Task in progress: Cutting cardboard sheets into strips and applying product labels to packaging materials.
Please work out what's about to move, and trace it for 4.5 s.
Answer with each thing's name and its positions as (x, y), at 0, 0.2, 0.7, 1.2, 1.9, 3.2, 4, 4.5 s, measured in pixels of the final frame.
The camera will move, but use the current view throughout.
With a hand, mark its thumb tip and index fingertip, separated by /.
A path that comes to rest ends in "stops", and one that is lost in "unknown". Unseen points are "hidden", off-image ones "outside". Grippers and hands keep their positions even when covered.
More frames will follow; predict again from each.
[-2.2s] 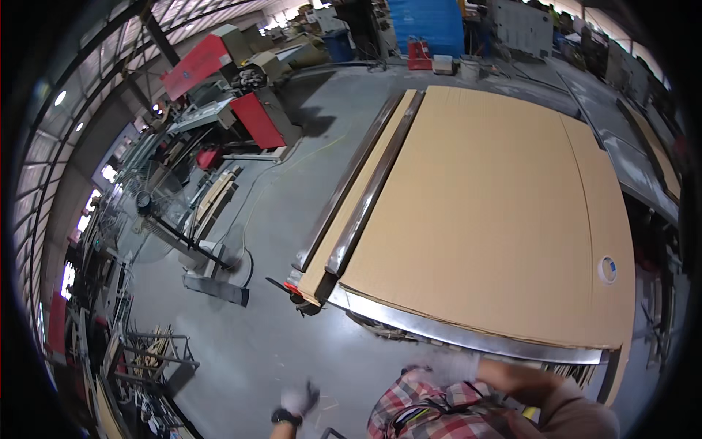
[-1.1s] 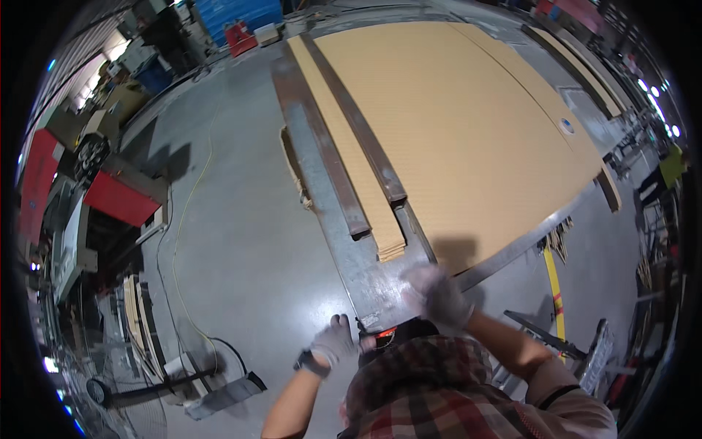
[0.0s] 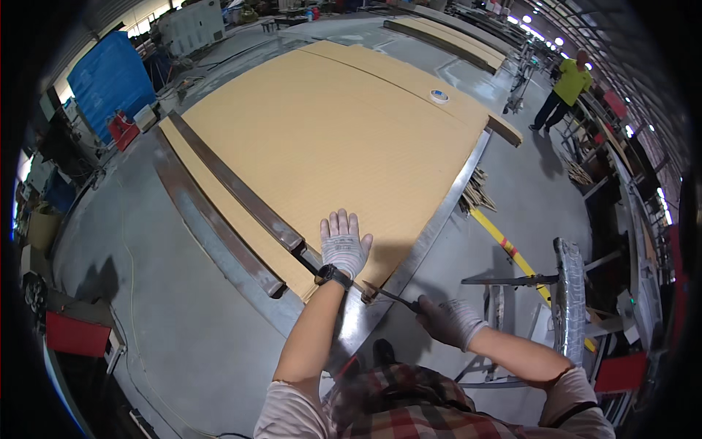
long knife with dark handle: (401, 301) (389, 295) (376, 296) (393, 298) (408, 319) (455, 306) (363, 164) (363, 164)
stack of wide cardboard panels: (291, 187) (291, 187) (291, 187) (291, 187) (317, 199) (305, 187) (343, 215) (349, 224)
left hand: (368, 238)/(352, 215) (367, 236)/(351, 215) (364, 238)/(347, 215) (361, 241)/(345, 219) (370, 253)/(355, 229) (364, 252)/(351, 231) (401, 311)/(393, 309) (399, 316)/(395, 315)
right hand: (421, 318)/(425, 309) (418, 309)/(420, 301) (388, 317)/(388, 310) (385, 320)/(393, 313) (395, 331)/(404, 330) (451, 322)/(451, 311) (435, 299)/(431, 297) (420, 310)/(409, 300)

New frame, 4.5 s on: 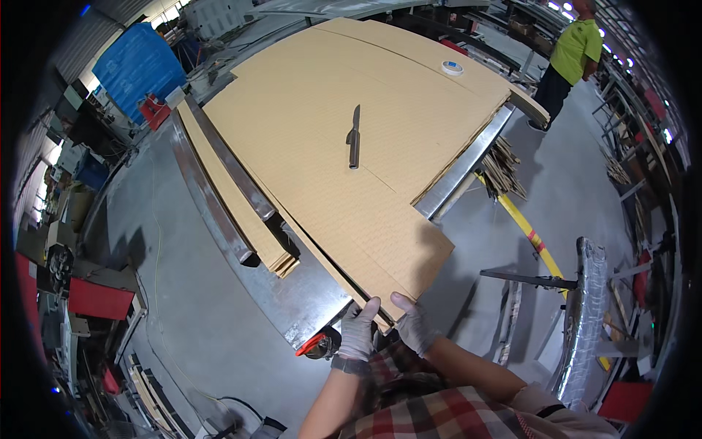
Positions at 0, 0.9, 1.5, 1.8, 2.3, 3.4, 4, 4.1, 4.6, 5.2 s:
bundle of thin cardboard offcuts: (307, 244) (283, 232) (305, 237) (312, 235) (307, 263) (393, 168) (435, 131) stops
stack of cardboard strips: hidden (323, 232) (320, 235) (320, 250) (337, 253) (310, 237) (322, 235) (324, 237) (316, 264) (318, 248)
stack of wide cardboard panels: (329, 198) (338, 198) (338, 198) (338, 198) (338, 198) (338, 198) (338, 198) (338, 198) (351, 205) (351, 192)
left hand: (374, 301)/(373, 298) (386, 319)/(381, 320) (388, 315)/(383, 310) (386, 312)/(383, 306) (379, 352)/(385, 335) (459, 310)/(450, 277) (410, 322)/(399, 318) (409, 319)/(399, 314) (407, 337)/(392, 322) (401, 333)/(402, 323)
right hand: (395, 298)/(390, 285) (398, 325)/(395, 310) (407, 317)/(406, 305) (421, 319)/(412, 308) (407, 318)/(401, 307) (508, 401)/(508, 378) (420, 320)/(412, 313) (418, 326)/(415, 323) (442, 321)/(431, 309) (418, 330)/(415, 319)

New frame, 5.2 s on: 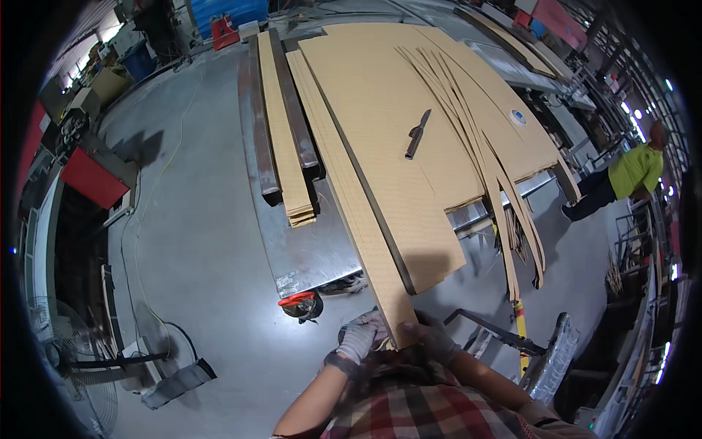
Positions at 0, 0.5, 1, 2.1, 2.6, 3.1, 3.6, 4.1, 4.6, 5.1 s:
long knife with dark handle: (418, 135) (418, 135) (418, 135) (418, 135) (418, 135) (418, 135) (418, 135) (418, 135) (415, 131) (384, 274)
bundle of thin cardboard offcuts: hidden (334, 181) (332, 170) (234, 253) (295, 229) (292, 282) (308, 246) (316, 205) (293, 172) (303, 173)
stack of cardboard strips: (353, 209) (352, 192) (350, 173) (360, 212) (355, 201) (357, 212) (349, 193) (342, 172) stops
left hand: (382, 324)/(386, 316) (389, 292)/(388, 289) (387, 297)/(389, 289) (391, 349)/(384, 336) (393, 328)/(385, 313) (371, 352)/(374, 343) (382, 317)/(377, 299) (373, 275)/(369, 268) (351, 238)/(348, 236) (358, 239)/(355, 238)
right hand: (405, 324)/(402, 315) (410, 312)/(419, 287) (367, 236)/(362, 217) (367, 234)/(360, 209) (360, 236)/(349, 204) (356, 242)/(354, 215) (349, 204)/(345, 178) (390, 221)/(393, 207) (408, 133)/(413, 136) (387, 299)/(396, 293)

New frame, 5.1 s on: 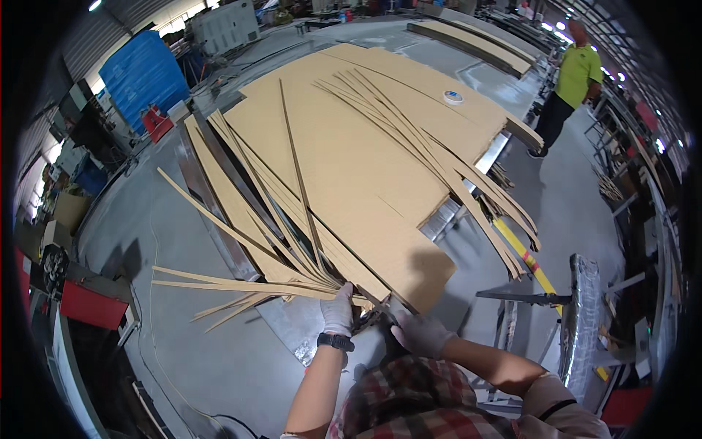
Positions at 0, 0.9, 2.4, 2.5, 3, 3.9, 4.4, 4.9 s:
long knife with dark handle: (384, 312) (382, 324) (424, 285) (411, 265) (327, 228) (331, 234) hidden hidden
bundle of thin cardboard offcuts: (274, 247) (270, 255) (266, 240) (265, 241) (271, 261) (291, 329) (387, 351) (341, 337)
left hand: (349, 285)/(347, 284) (345, 290)/(333, 297) (343, 283)/(319, 284) (345, 282)/(324, 283) (351, 296)/(341, 296) (393, 404)/(384, 398) (465, 430)/(479, 394) (486, 356)/(476, 342)
right hand: (397, 331)/(403, 321) (381, 332)/(397, 326) (427, 322)/(437, 312) (422, 294)/(433, 287) (343, 283)/(339, 253) (341, 286)/(347, 246) (498, 433)/(479, 402) (553, 368)/(526, 353)

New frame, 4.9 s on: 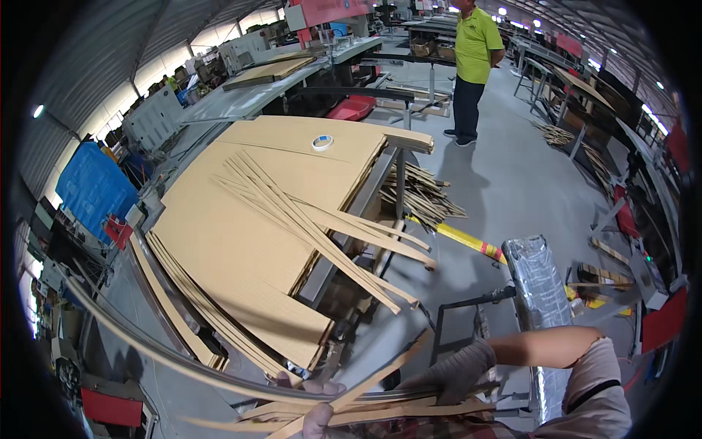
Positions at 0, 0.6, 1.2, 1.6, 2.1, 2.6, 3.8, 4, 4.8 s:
long knife with dark handle: hidden hidden (410, 324) (407, 337) (463, 326) (377, 394) (261, 430) stops
bundle of thin cardboard offcuts: (307, 223) (307, 223) (307, 223) (307, 223) (307, 223) (307, 223) (307, 223) (268, 230) (307, 199)
bundle of thin cardboard offcuts: (252, 393) (249, 252) (267, 255) (280, 257) (298, 259) (288, 240) (288, 240) (278, 240) (312, 201)
left hand: (321, 407)/(319, 393) (242, 243)/(244, 247) (284, 231)/(284, 235) (269, 227)/(271, 233) (334, 257)/(318, 239) (336, 438)/(343, 438) (287, 320)/(264, 310) (301, 257)/(275, 264) (340, 209)/(354, 209)
right hand: (435, 411)/(398, 397) (386, 329)/(380, 320) (421, 323)/(421, 322) (412, 330)/(412, 332) (492, 300)/(491, 289) (419, 367)/(409, 356) (371, 199)/(393, 192) (328, 235)/(335, 254) (392, 239)/(384, 235)

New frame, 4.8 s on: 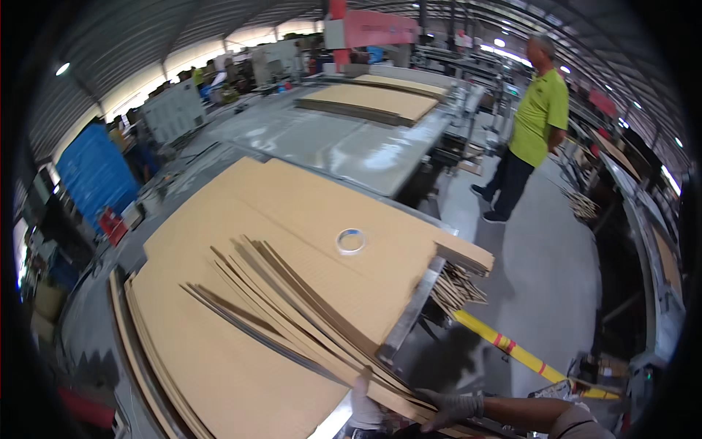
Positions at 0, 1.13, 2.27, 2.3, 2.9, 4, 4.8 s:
stack of cardboard strips: (154, 368) (154, 368) (154, 368) (154, 368) (182, 437) outside outside
stack of cardboard strips: (129, 362) (129, 362) (167, 425) (163, 429) (166, 419) stops
stack of wide cardboard panels: (197, 362) (197, 362) (197, 362) (197, 362) (197, 362) outside (214, 432)
left hand: (363, 376)/(380, 364) (321, 423)/(299, 415) outside outside outside outside outside
right hand: (423, 424)/(410, 395) (431, 326)/(421, 325) outside outside outside outside outside

